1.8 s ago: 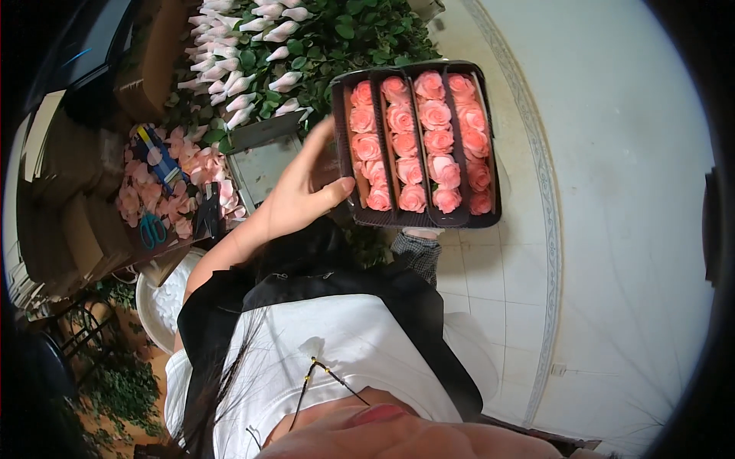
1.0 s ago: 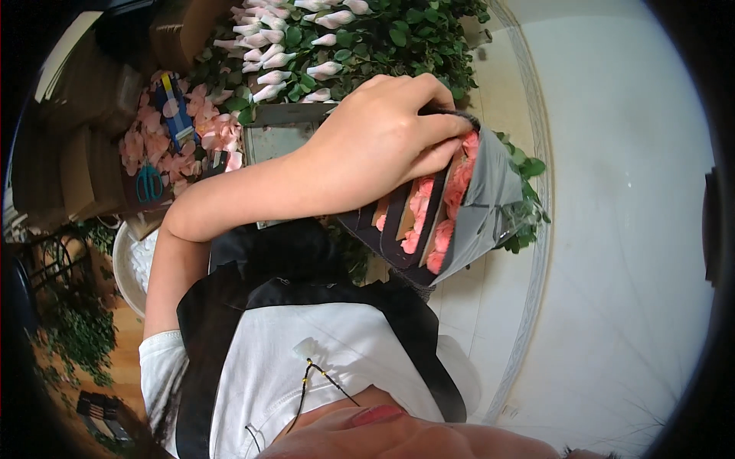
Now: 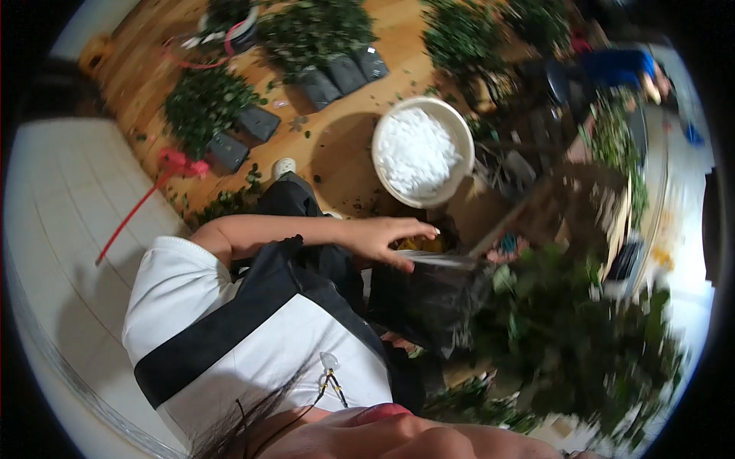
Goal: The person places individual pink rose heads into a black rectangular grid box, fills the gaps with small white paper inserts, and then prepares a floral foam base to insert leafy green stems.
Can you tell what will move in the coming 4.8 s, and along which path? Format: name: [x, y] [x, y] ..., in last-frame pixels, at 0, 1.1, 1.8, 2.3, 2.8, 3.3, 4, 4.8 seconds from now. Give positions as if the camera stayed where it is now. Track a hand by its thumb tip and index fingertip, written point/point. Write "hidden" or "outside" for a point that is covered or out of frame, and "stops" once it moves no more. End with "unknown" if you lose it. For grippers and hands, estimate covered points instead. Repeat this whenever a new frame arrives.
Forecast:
wrapped bouquet of pink roses: [482, 316] [318, 59] [337, 56] [337, 56] hidden hidden hidden hidden
black corrugated wrapper with clear film: hidden hidden hidden hidden hidden [615, 261] [582, 368] [517, 384]
left hand: [408, 269]/[436, 231] [302, 121]/[297, 121] [289, 110]/[291, 111] [407, 210]/[406, 210] [570, 289]/[563, 283] [630, 241]/[631, 249] [555, 358]/[554, 370] [550, 368]/[549, 383]
right hand: [489, 277]/[494, 264] [326, 79]/[332, 68] [364, 213]/[370, 215] [386, 314]/[394, 313] [461, 332]/[468, 337] [457, 336]/[464, 339] [571, 381]/[567, 392] [496, 421]/[503, 419]

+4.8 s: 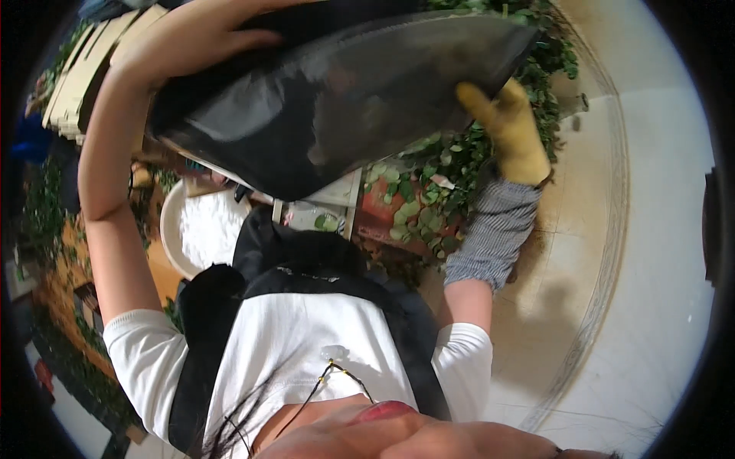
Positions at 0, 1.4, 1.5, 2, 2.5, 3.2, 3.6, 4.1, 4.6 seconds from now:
black corrugated wrapper with clear film: [333, 103] [320, 184] [321, 172] [318, 172] [320, 173] [325, 185] [322, 181] [326, 165] [325, 172]
small brown cardboard insert: hidden hidden hidden hidden [126, 130] [299, 170] [305, 169] stops
left hand: [267, 31]/outside [306, 203]/[313, 168] [308, 200]/[317, 165] [292, 182]/[296, 167] [143, 137]/[120, 139] [300, 169]/[293, 173] [291, 163]/[283, 164] [300, 185]/[295, 172] [296, 184]/[295, 175]
right hand: [451, 95]/[448, 67] [298, 150]/[299, 126] [298, 181]/[292, 144] [335, 193]/[326, 155] [339, 197]/[328, 155] [334, 194]/[327, 158] [326, 184]/[311, 156] [313, 217]/[313, 194] [478, 109]/[486, 101]

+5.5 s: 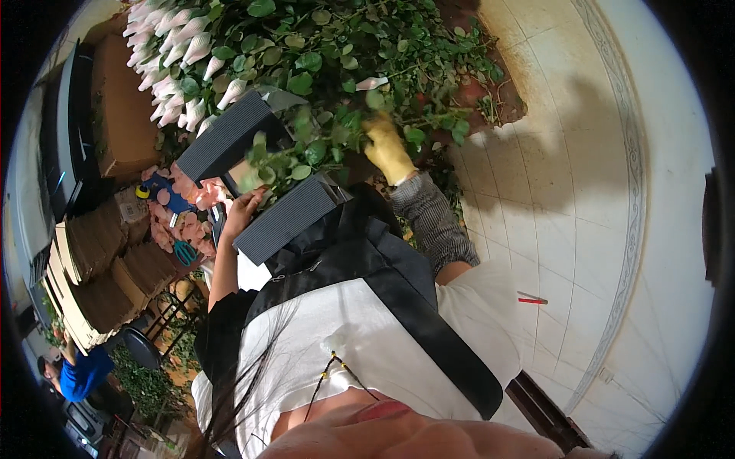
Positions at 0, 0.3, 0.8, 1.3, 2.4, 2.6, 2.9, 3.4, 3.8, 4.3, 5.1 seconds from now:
leafy pink rose stem: [339, 143] [333, 157] [319, 158] stops
leafy pink rose stem: hidden [477, 76] [326, 148] [312, 149] stops
leafy pink rose stem: hidden hidden hidden outside [343, 123] [436, 72] [322, 106] [310, 137] stops
leafy pink rose stem: hidden hidden hidden hidden hidden hidden hidden hidden outside [300, 36] [317, 20]
left hand: [263, 193]/[265, 192] [263, 196]/[266, 192] [271, 204]/[276, 190] [279, 200]/[278, 189] [272, 194]/[266, 187] [275, 193]/[271, 187] [271, 196]/[269, 182] [271, 199]/[268, 183] [271, 196]/[267, 180] [251, 98]/[240, 85] [269, 191]/[263, 178]
right hand: [365, 139]/[359, 126] [497, 102]/[491, 89] [396, 130]/[404, 116] outside [357, 113]/[356, 112] [449, 45]/[447, 41] [365, 82]/[366, 85] [325, 81]/[310, 69] outside [284, 34]/[270, 26] [343, 27]/[325, 19]

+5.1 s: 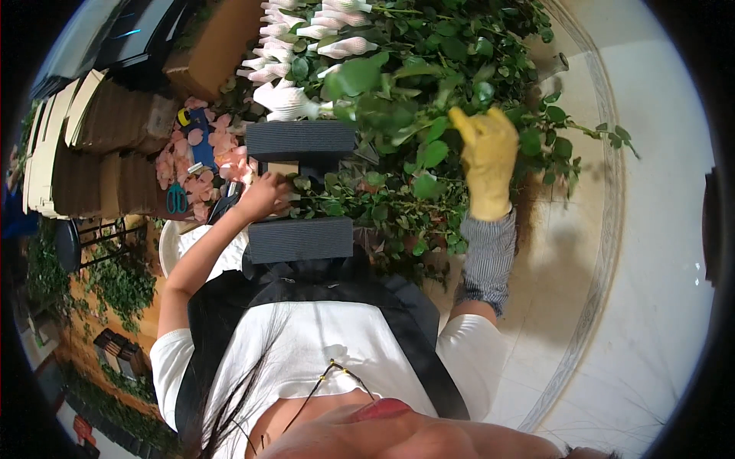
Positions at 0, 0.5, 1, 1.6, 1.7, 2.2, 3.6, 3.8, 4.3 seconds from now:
leafy pink rose stem: [442, 112] [371, 187] [366, 182] stops
leafy pink rose stem: hidden hidden [426, 172] [426, 78] [421, 90] hidden hidden hidden hidden
leafy pink rose stem: hidden hidden hidden hidden hidden [452, 31] [433, 94] [490, 112] [365, 172]
left hand: [289, 203]/[290, 188] [288, 200]/[289, 189] [283, 202]/[285, 188] [282, 204]/[284, 191] [290, 202]/[292, 189] [289, 202]/[293, 189] [284, 201]/[283, 172] [286, 203]/[284, 175] [291, 201]/[292, 173]
right hand: [455, 132]/[449, 118] [377, 197]/[373, 191] [439, 183]/[442, 170] [448, 96]/[445, 82] [420, 97]/[417, 95] [468, 41]/[463, 25] [459, 104]/[459, 94] [505, 139]/[508, 131] [371, 181]/[369, 177]

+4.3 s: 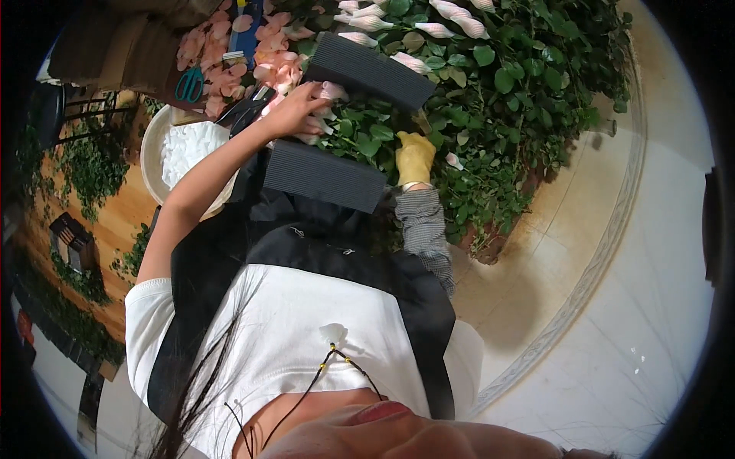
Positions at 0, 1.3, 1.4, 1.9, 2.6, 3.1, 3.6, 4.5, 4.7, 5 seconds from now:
leafy pink rose stem: [408, 132] [395, 125] [395, 125] [395, 125] [401, 129] [401, 130] [401, 126] [381, 106] stops
bunch of white mesh bud sleeves: hidden [321, 111] [323, 112] [322, 104] [325, 104] [298, 117] [294, 115] hidden hidden hidden
left hand: [315, 128]/[330, 100] [305, 126]/[294, 118] [313, 129]/[304, 120] [318, 111]/[312, 107] [325, 101]/[321, 96] [320, 111]/[307, 105] [287, 98]/[291, 103] [314, 111]/[313, 107] [324, 115]/[323, 103] [326, 106]/[322, 103]
right hand: [404, 141]/[403, 137] [334, 139]/[344, 137] [337, 139]/[346, 137] [346, 127]/[354, 122] [352, 117]/[360, 114] [354, 117]/[361, 113] [359, 110]/[367, 115] [344, 129]/[343, 111] [345, 140]/[341, 114] [346, 141]/[339, 115]

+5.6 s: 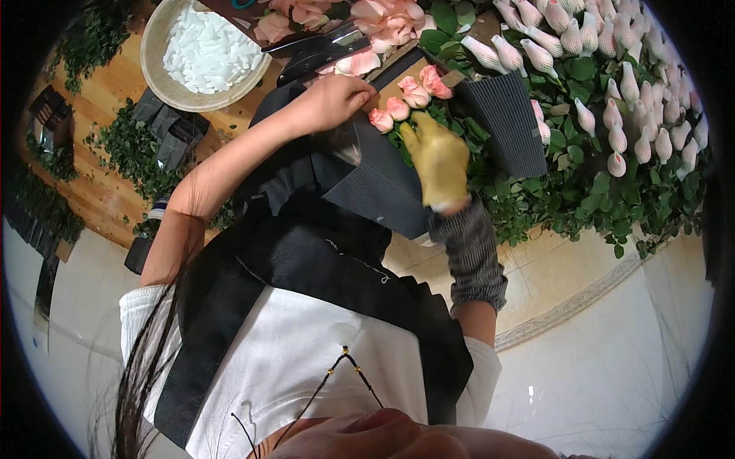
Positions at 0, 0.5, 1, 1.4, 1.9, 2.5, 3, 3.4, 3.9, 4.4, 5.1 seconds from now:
left hand: [364, 91]/[369, 90] [381, 111]/[389, 96] [380, 115]/[387, 104] [403, 91]/[403, 66] [413, 86]/[409, 59] [410, 83]/[405, 57] [392, 91]/[386, 87] [394, 97]/[383, 100] [407, 101]/[395, 100] [405, 103]/[396, 99] [364, 86]/[343, 75]
right hand: [407, 124]/[418, 119] [384, 132]/[402, 100] [415, 117]/[427, 103] [415, 116]/[431, 93] [417, 108]/[434, 99] [418, 94]/[430, 74] [413, 103]/[433, 73] [420, 111]/[435, 84] unknown

